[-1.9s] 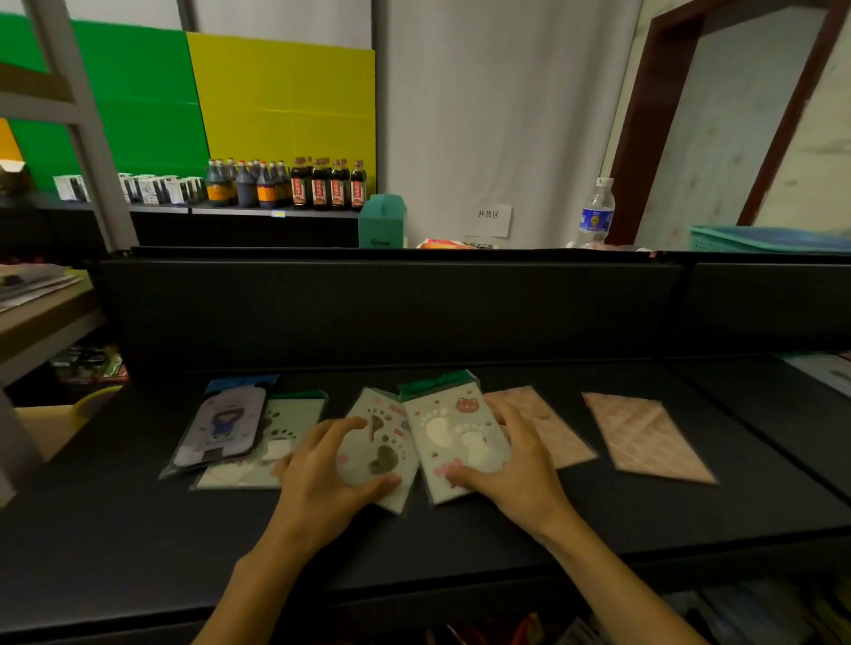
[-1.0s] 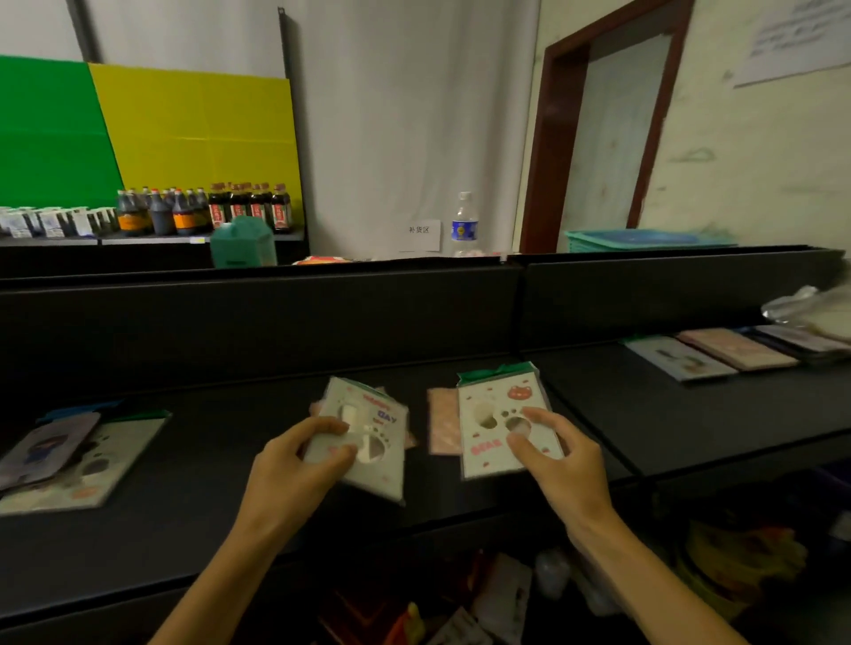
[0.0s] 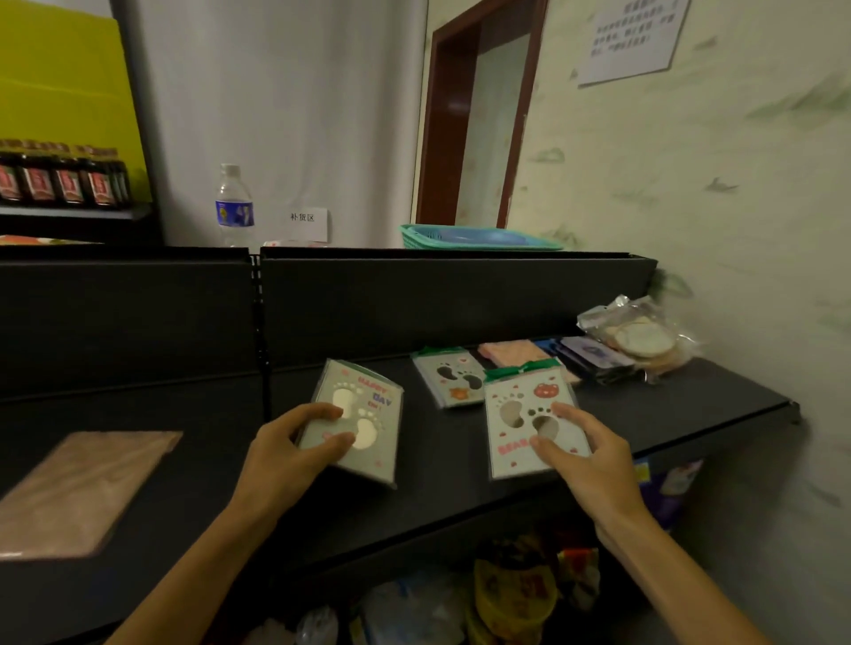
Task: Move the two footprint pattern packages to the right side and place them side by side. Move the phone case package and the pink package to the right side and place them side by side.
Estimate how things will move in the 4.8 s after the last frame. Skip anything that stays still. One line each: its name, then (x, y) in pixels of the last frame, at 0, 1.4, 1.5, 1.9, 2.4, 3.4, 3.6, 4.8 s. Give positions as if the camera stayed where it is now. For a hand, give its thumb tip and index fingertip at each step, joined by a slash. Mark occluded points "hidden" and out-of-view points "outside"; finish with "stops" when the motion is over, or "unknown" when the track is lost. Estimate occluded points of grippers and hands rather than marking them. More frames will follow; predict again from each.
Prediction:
footprint package with Happy Day lettering: (355, 422) (446, 368) (445, 371) (443, 377) stops
footprint package with red bear: (532, 420) (488, 378) stops
left hand: (351, 437)/(344, 407) (465, 367)/(450, 351) (465, 373)/(445, 354) (428, 406)/(400, 374) (234, 520)/(198, 474) outside outside outside
right hand: (531, 441)/(546, 405) (535, 344)/(530, 319) (545, 339)/(539, 313) (494, 341)/(481, 308) (331, 413)/(306, 364) outside outside outside

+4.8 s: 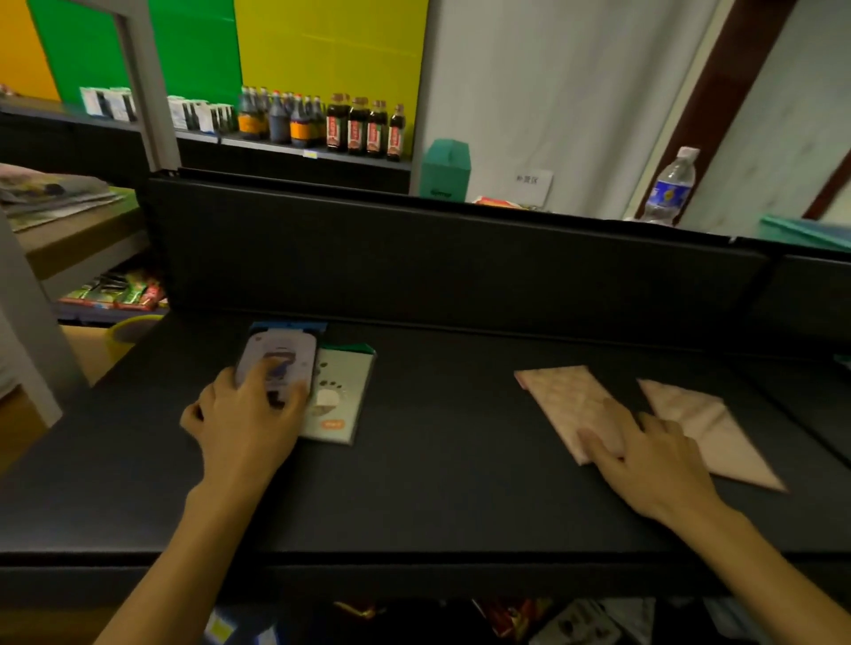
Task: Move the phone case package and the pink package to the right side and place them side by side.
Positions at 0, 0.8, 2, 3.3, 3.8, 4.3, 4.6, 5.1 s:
cartoon phone case package: (277, 364) (314, 386) outside outside outside outside outside outside
pink quilted package: (574, 410) (559, 430) outside outside outside outside stops
left hand: (301, 378)/(275, 360) (355, 426)/(317, 389) outside outside outside outside outside outside
right hand: (587, 429)/(607, 398) (544, 458)/(577, 400) outside outside outside outside outside outside

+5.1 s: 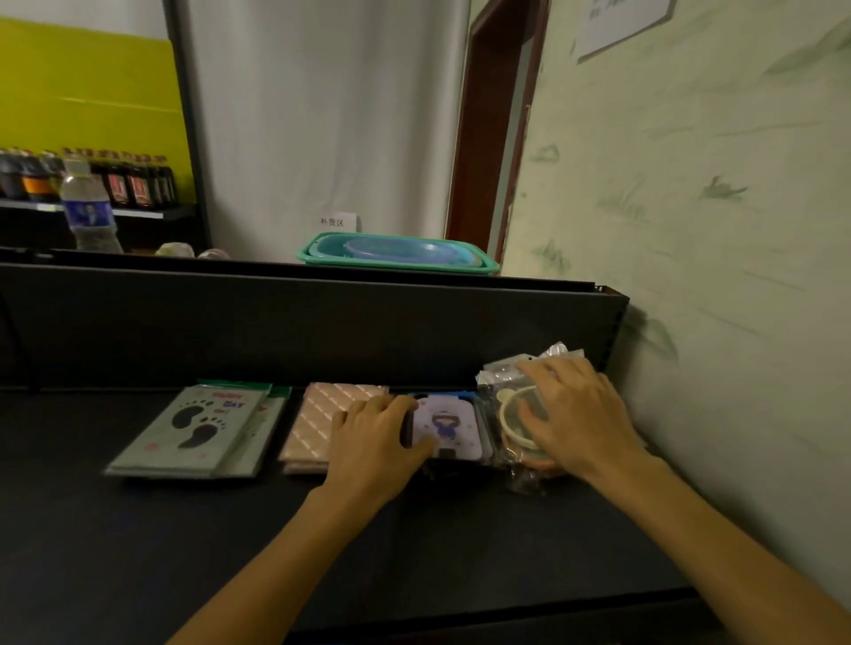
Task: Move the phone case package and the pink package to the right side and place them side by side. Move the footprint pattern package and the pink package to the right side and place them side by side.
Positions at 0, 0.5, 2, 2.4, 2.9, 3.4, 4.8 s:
left hand: (435, 431)/(417, 394) (143, 471)/(138, 423) outside outside outside outside outside
right hand: (518, 405)/(520, 366) (266, 445)/(268, 395) outside outside outside outside outside

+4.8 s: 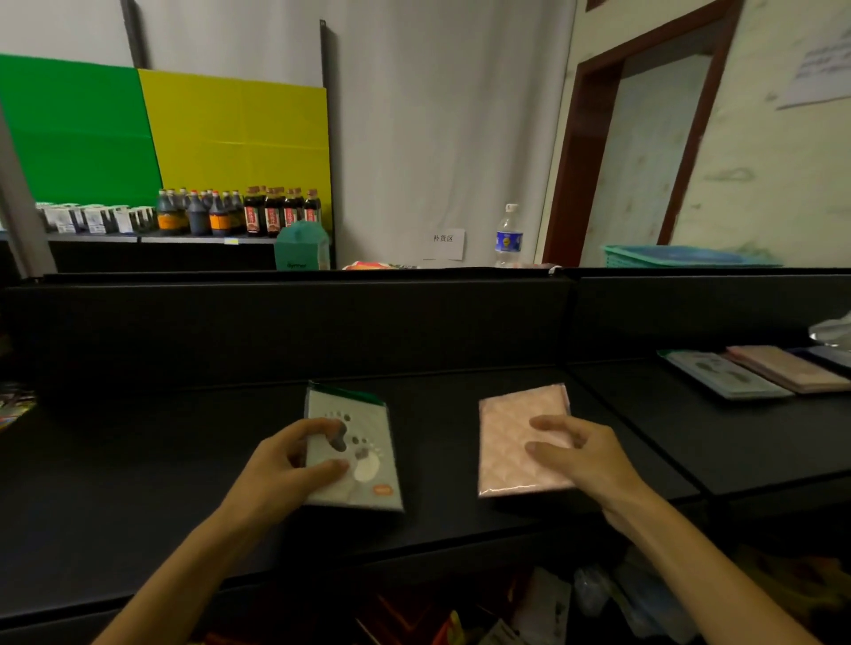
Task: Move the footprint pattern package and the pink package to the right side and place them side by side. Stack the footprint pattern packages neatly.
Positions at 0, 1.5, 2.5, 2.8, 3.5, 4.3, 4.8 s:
footprint package with orange label: (352, 448) (732, 370) (745, 367) (766, 364) (755, 366) (732, 365) (726, 364)
pink quilted package: (527, 439) outside (785, 350) (770, 362) (781, 366) (796, 367) (796, 367)
stack of footprint packages: hidden hidden (773, 379) (773, 379) (773, 379) (727, 383) (720, 374)
left hand: (346, 464)/(345, 428) (740, 374)/(720, 350) (755, 358)/(731, 336) (782, 356)/(762, 336) (753, 384)/(730, 362) (705, 368)/(675, 355) (730, 373)/(697, 358)
right hand: (526, 448)/(527, 420) outside (828, 345)/(816, 327) (820, 350)/(805, 332) (822, 350)/(805, 325) (746, 362)/(739, 342) (729, 364)/(719, 349)

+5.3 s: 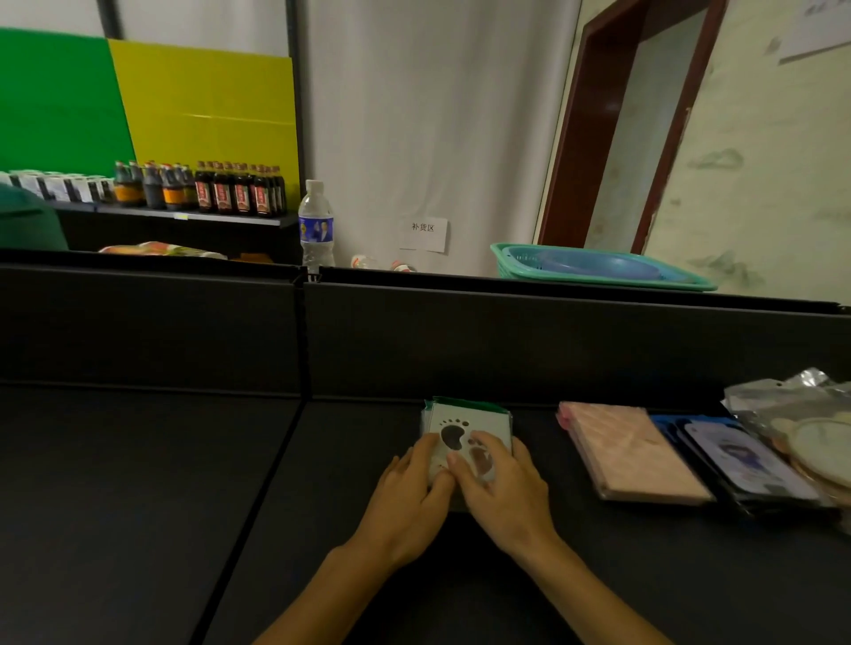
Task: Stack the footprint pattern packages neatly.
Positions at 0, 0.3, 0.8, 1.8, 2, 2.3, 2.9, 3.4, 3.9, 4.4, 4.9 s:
footprint package with orange label: (467, 446) (429, 457) (365, 477) (350, 477) (335, 491) (339, 485) (342, 483) (342, 479) (343, 457) (342, 493) (335, 485)
stack of footprint packages: (467, 452) (429, 463) (367, 478) (352, 458) (342, 468) (343, 464) (345, 463) (344, 463) (343, 457) (342, 501) (335, 492)
left hand: (451, 462)/(440, 423) (415, 480)/(412, 443) (359, 539)/(352, 460) (315, 552)/(317, 463) (305, 542)/(294, 475) (322, 549)/(302, 465) (313, 544)/(312, 472) (312, 546)/(314, 467) (308, 542)/(314, 413) (291, 571)/(333, 478) (293, 531)/(327, 481)
right hand: (451, 453)/(473, 423) (421, 462)/(439, 436) (373, 504)/(385, 458) (358, 544)/(355, 463) (356, 549)/(347, 476) (346, 552)/(354, 462) (352, 551)/(348, 467) (356, 552)/(348, 464) (347, 547)/(355, 416) (348, 575)/(349, 459) (340, 534)/(339, 474)

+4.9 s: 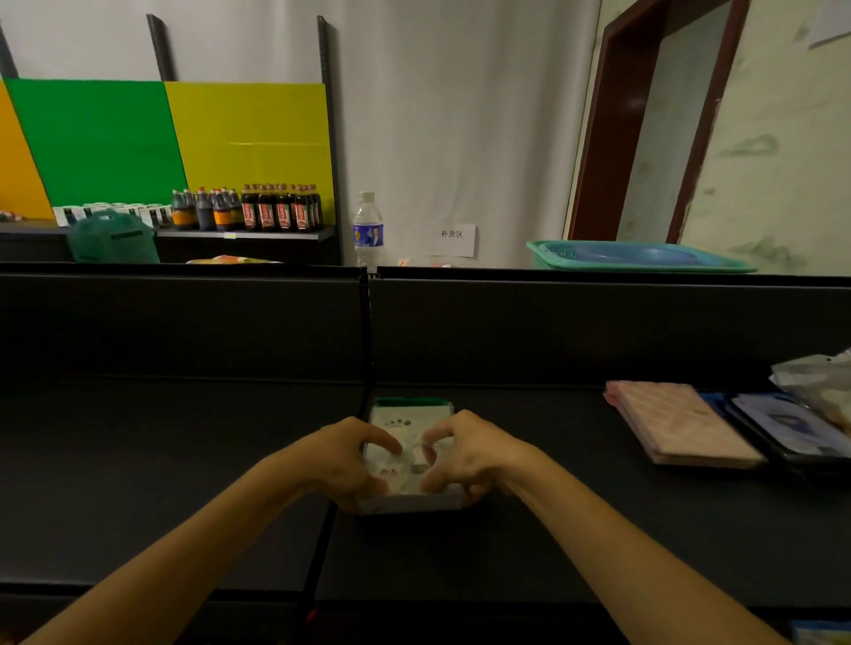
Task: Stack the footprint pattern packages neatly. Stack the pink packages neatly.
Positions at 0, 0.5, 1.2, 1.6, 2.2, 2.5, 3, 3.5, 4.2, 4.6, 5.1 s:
footprint package with orange label: (411, 451) (409, 453) (402, 472) stops
pink quilted package: (682, 422) (682, 422) (682, 422) (682, 422) (684, 413) (667, 410) (614, 416) (559, 447) (581, 458) stops
stack of footprint packages: (411, 457) (409, 460) (402, 480) stops
stack of pink quilted packages: (682, 428) (682, 428) (682, 428) (682, 428) (684, 419) (667, 415) (614, 421) (558, 447) (576, 444) stops
left hand: (382, 485)/(405, 446) (382, 494)/(405, 453) (514, 447)/(517, 390) (681, 454)/(652, 400) (681, 430)/(643, 400) (666, 429)/(632, 398) (632, 441)/(595, 398) (572, 495)/(552, 426) (570, 510)/(576, 447) (562, 511)/(567, 434) (564, 516)/(569, 428)
right hand: (425, 485)/(416, 440) (417, 492)/(413, 452) (526, 456)/(525, 392) (719, 443)/(714, 388) (694, 429)/(694, 391) (682, 430)/(674, 396) (635, 438)/(616, 414) (584, 479)/(581, 431) (591, 518)/(601, 457) (594, 515)/(606, 446) (589, 517)/(604, 439)

